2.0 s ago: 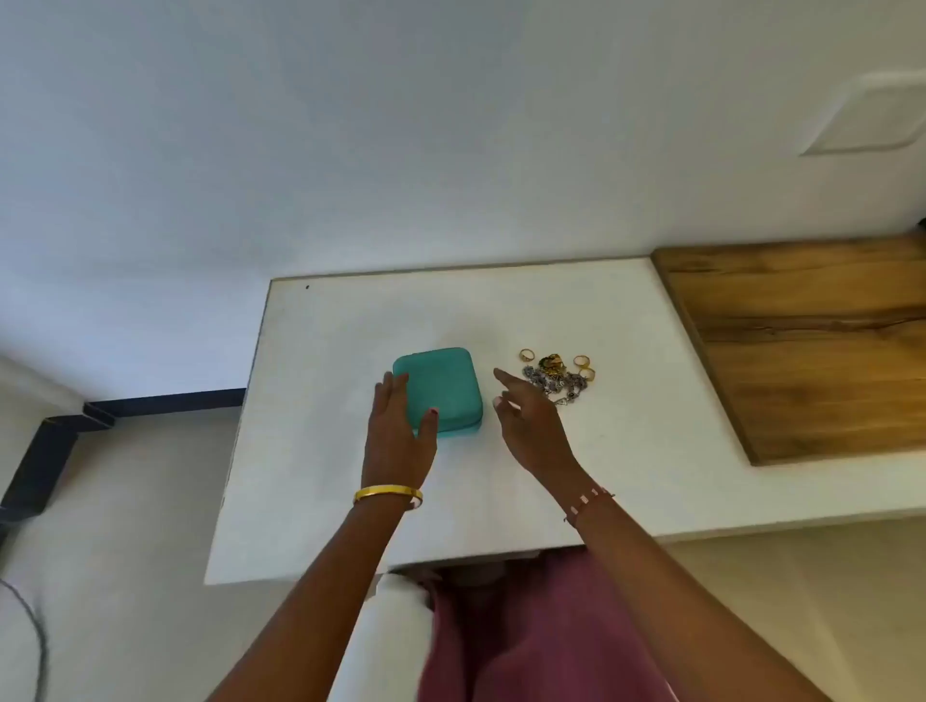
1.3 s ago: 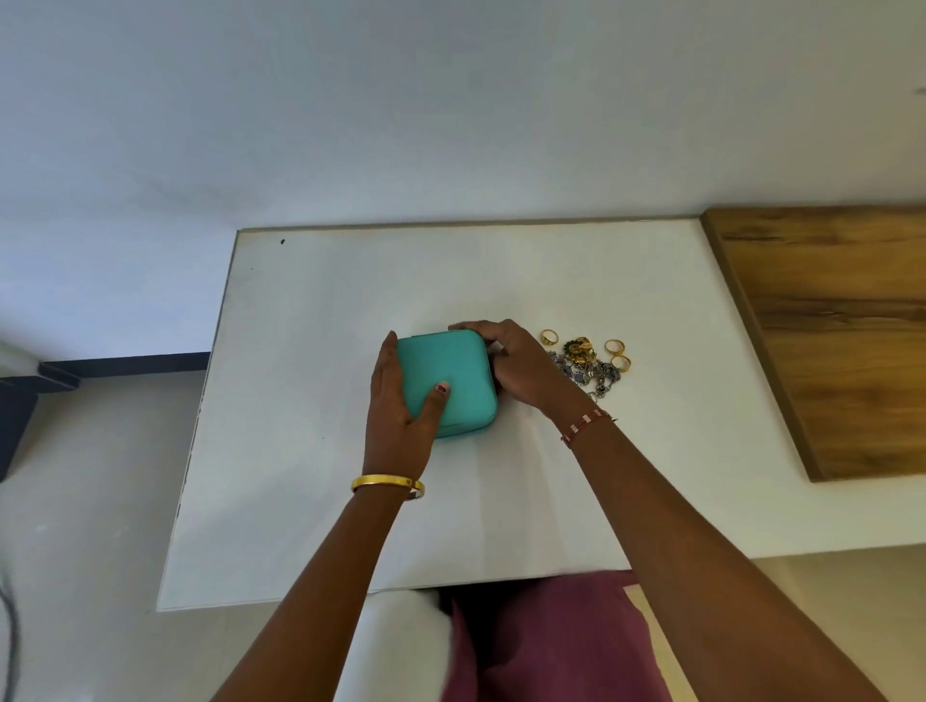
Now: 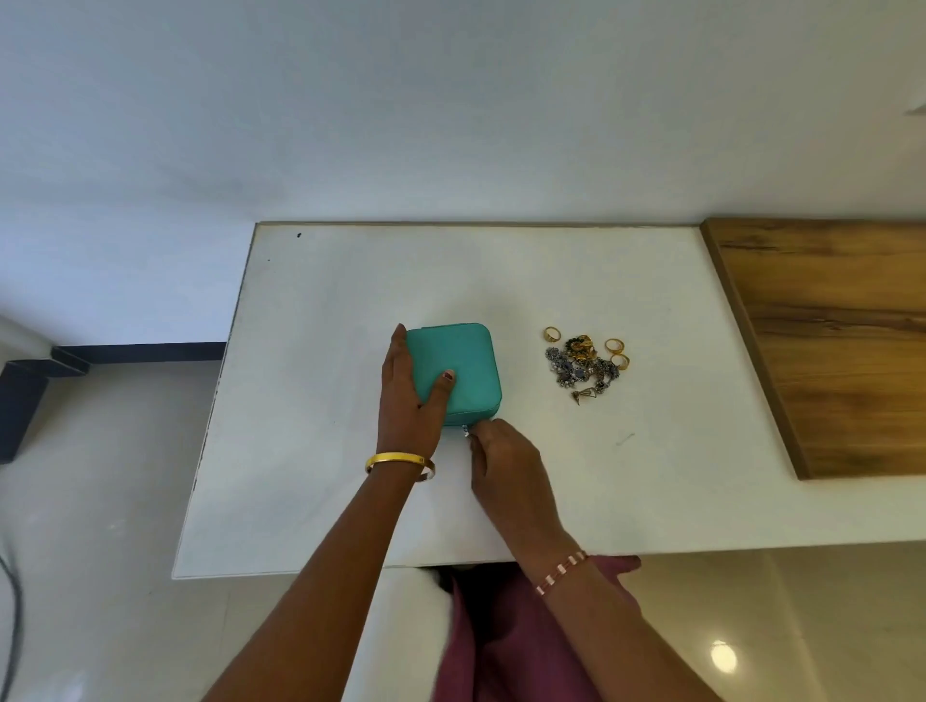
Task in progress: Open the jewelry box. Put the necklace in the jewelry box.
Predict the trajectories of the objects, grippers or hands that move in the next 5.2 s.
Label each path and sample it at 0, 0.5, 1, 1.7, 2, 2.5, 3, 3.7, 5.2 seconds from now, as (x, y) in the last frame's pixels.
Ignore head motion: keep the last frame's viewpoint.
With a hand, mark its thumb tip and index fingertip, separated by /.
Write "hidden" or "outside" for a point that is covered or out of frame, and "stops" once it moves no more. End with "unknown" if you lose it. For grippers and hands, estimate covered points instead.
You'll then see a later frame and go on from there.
teal jewelry box: (454, 373) (449, 380) (443, 386) (445, 394) (445, 394) (447, 398) (448, 397) (451, 361) (451, 378)
left hand: (446, 366)/(399, 323) (428, 446)/(439, 453) (438, 440)/(447, 458) (362, 414)/(374, 400) (385, 341)/(396, 338) (388, 420)/(391, 385) (401, 437)/(392, 407) (403, 441)/(397, 408) (408, 468)/(402, 434)
right hand: (478, 442)/(472, 444) (465, 442)/(466, 451) (468, 437)/(469, 390) (478, 439)/(456, 403) (478, 438)/(456, 401) (470, 452)/(462, 403) (475, 402)/(472, 365) (493, 277)/(480, 282) (491, 414)/(494, 411)

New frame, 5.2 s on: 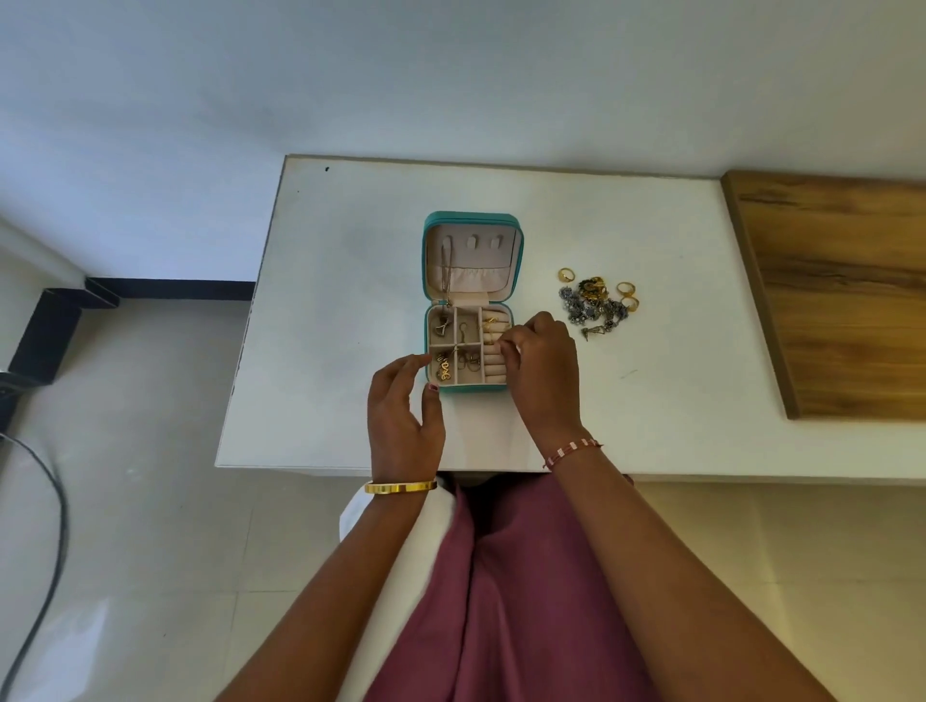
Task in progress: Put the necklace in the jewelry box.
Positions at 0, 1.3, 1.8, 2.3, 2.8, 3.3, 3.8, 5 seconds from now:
bright gold pendant necklace: (498, 340) (573, 380) (570, 402) (555, 398) (570, 401) stops
thin chain with gold charm: (453, 366) (453, 366) (453, 366) (453, 366) (453, 366) (453, 367) (456, 352) (605, 371)
left hand: (428, 383)/(424, 352) (504, 407)/(519, 405) (559, 395)/(565, 385) (515, 409)/(525, 387) (425, 390)/(440, 369) (421, 387)/(424, 360) (413, 385)/(414, 355) (540, 348)/(560, 350)
right hand: (506, 342)/(509, 341) (656, 345)/(648, 351) (595, 389)/(589, 388) (593, 396)/(584, 385) (494, 366)/(489, 360) (481, 352)/(479, 344) (490, 333)/(485, 331) (641, 341)/(642, 341)

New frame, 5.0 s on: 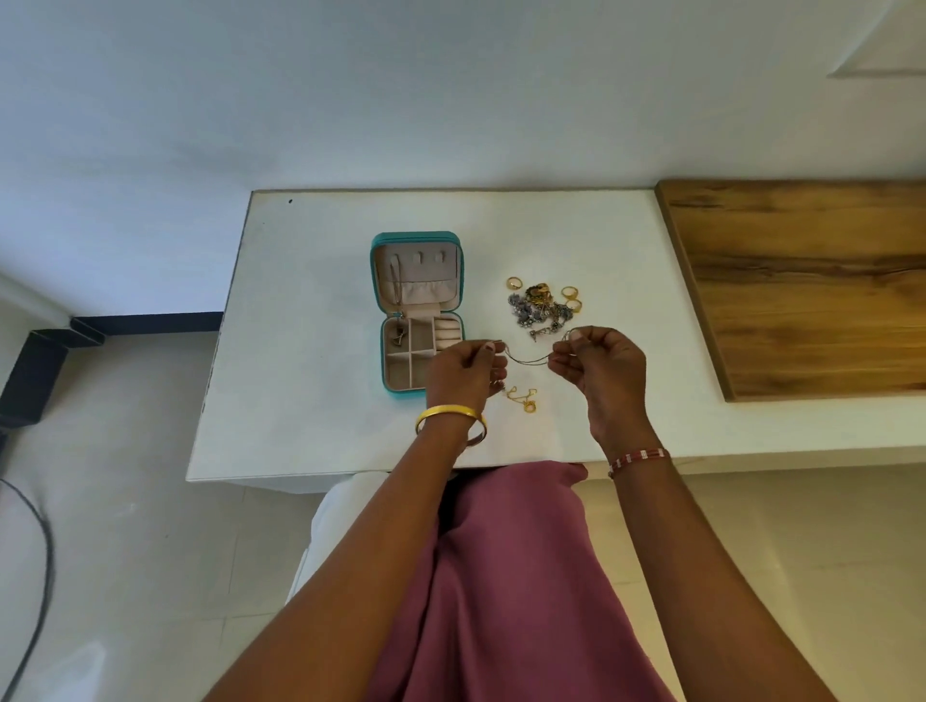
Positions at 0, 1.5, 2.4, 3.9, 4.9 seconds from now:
thin chain with silver pendant: (399, 310) (397, 300) (387, 281) (373, 240) (352, 214)
left hand: (484, 349)/(504, 349) (375, 348)/(364, 320) (372, 353)/(379, 332) (365, 290)/(368, 271) (372, 286)/(373, 273)
right hand: (573, 336)/(572, 335) (392, 293)/(410, 292) (396, 250)/(393, 253) (401, 184)/(389, 200) (383, 134)/(371, 158)

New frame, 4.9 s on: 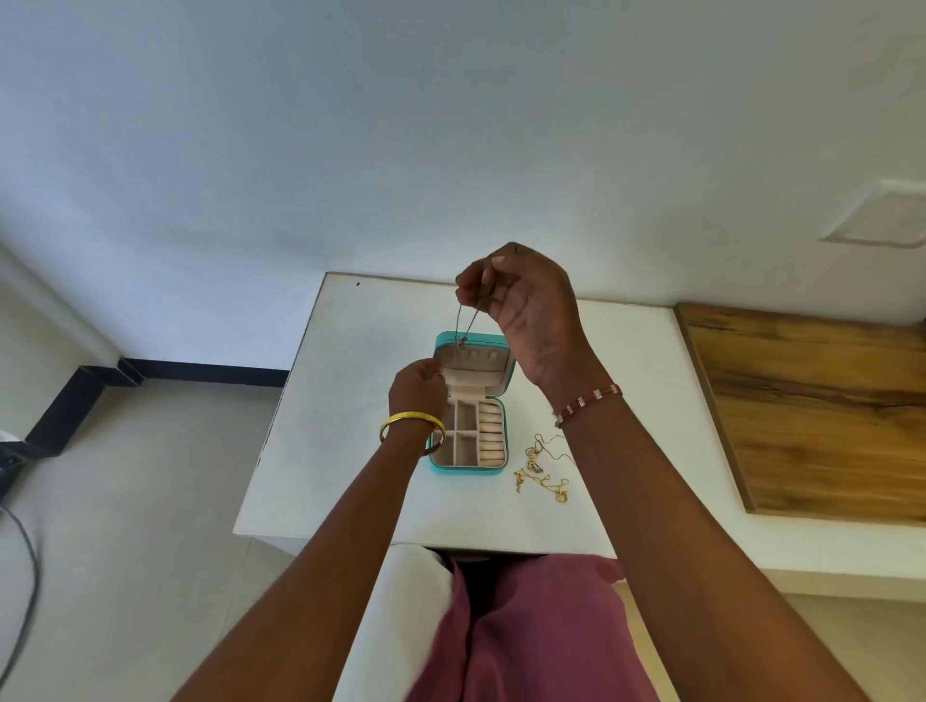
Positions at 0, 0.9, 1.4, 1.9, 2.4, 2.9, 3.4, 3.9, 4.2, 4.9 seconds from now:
thin chain with gold charm: (543, 450) (543, 450) (543, 450) (543, 450) (543, 450) (543, 450) (543, 450) (543, 450) (544, 452) (576, 453)
thin chain with silver pendant: (466, 323) (531, 398) (567, 449) (595, 502) (567, 507) (564, 507) (550, 509) stops
left hand: (435, 369)/(434, 356) (465, 356)/(479, 381) (511, 395)/(534, 412) (574, 439)/(601, 454) (509, 470)/(517, 467) (502, 481)/(517, 473) (488, 493)/(504, 485) (500, 489)/(517, 482) (502, 485)/(518, 479) (517, 465)/(537, 457)
right hand: (492, 265)/(482, 281) (549, 345)/(545, 365) (597, 449)/(596, 452) (624, 479)/(615, 476) (592, 474)/(593, 480) (592, 477)/(588, 476) (569, 467)/(558, 459) (577, 460)/(565, 452) (578, 484)/(564, 477) (593, 412)/(584, 419)

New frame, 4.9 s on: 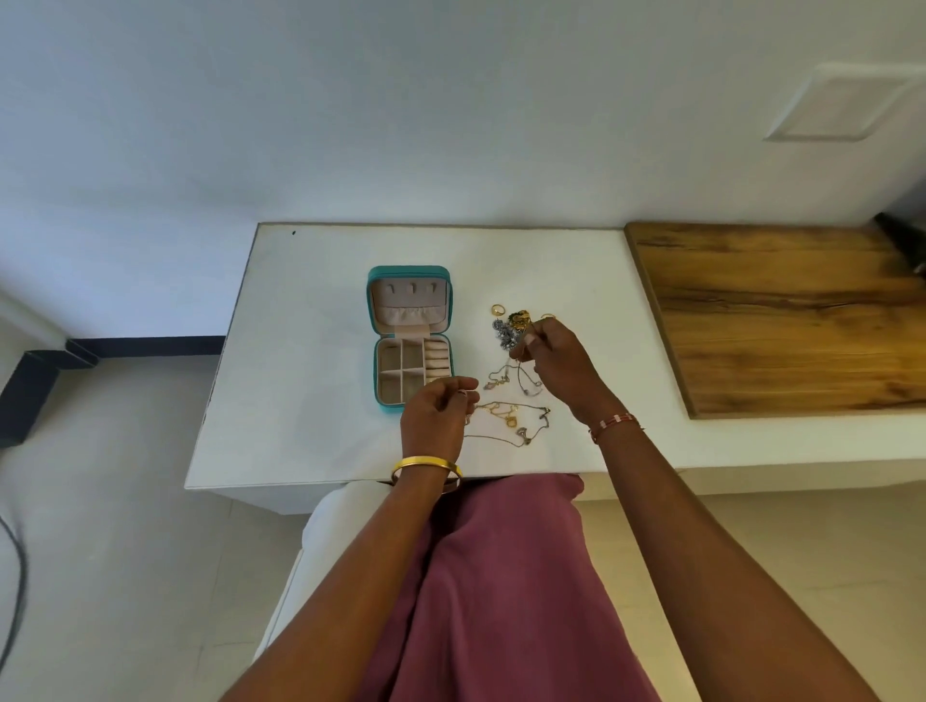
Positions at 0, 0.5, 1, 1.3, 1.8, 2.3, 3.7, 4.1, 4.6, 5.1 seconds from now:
teal jewelry box: (411, 339) (411, 337) (372, 336) (338, 333) stops
thin chain with gold charm: (514, 375) (512, 347) (447, 320) (399, 335) (358, 417) (387, 468) (419, 383) (424, 332) (412, 325) (418, 337)
left hand: (456, 392)/(475, 382) (432, 398)/(438, 378) (376, 407)/(397, 378) (345, 404)/(358, 382) (361, 327)/(398, 363) (267, 337)/(273, 373) (368, 428)/(371, 411) (403, 414)/(402, 394) stops
right hand: (531, 334)/(521, 341) (530, 283)/(521, 290) (476, 250)/(467, 256) (435, 271)/(425, 280) (386, 313)/(378, 328) (490, 375)/(489, 398) (505, 300)/(502, 308) (480, 283)/(475, 290) (471, 288)/(467, 296) (473, 279)/(470, 283)

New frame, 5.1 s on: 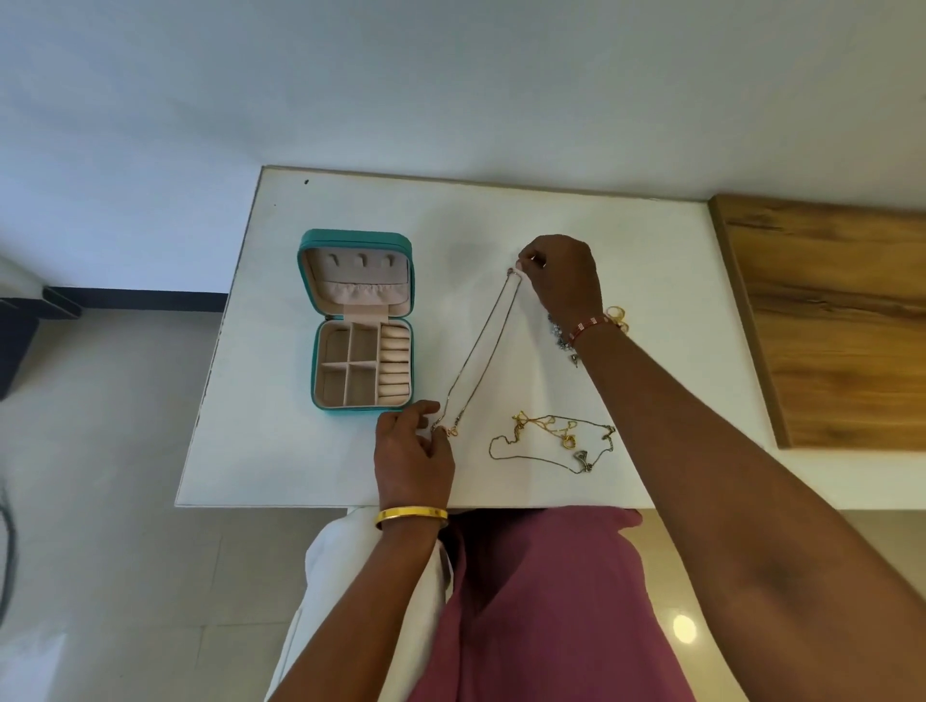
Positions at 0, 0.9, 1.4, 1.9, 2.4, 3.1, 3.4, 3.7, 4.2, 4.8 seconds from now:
thin chain with silver pendant: (556, 453) (556, 453) (556, 462) (552, 464) (574, 460) (591, 409) (645, 387) (664, 543) outside outside
left hand: (439, 424)/(434, 397) (481, 459)/(493, 441) (499, 465)/(511, 447) (507, 468)/(517, 451) (505, 467)/(518, 451) (511, 480)/(532, 464) (524, 432)/(555, 413) (558, 354)/(590, 310) unknown
right hand: (530, 259)/(524, 263) (548, 468)/(536, 457) (589, 478)/(569, 446) (569, 472)/(564, 456) (610, 427)/(623, 433) (654, 290)/(672, 301) (698, 238)/(729, 251) (748, 285)/(807, 288) unknown

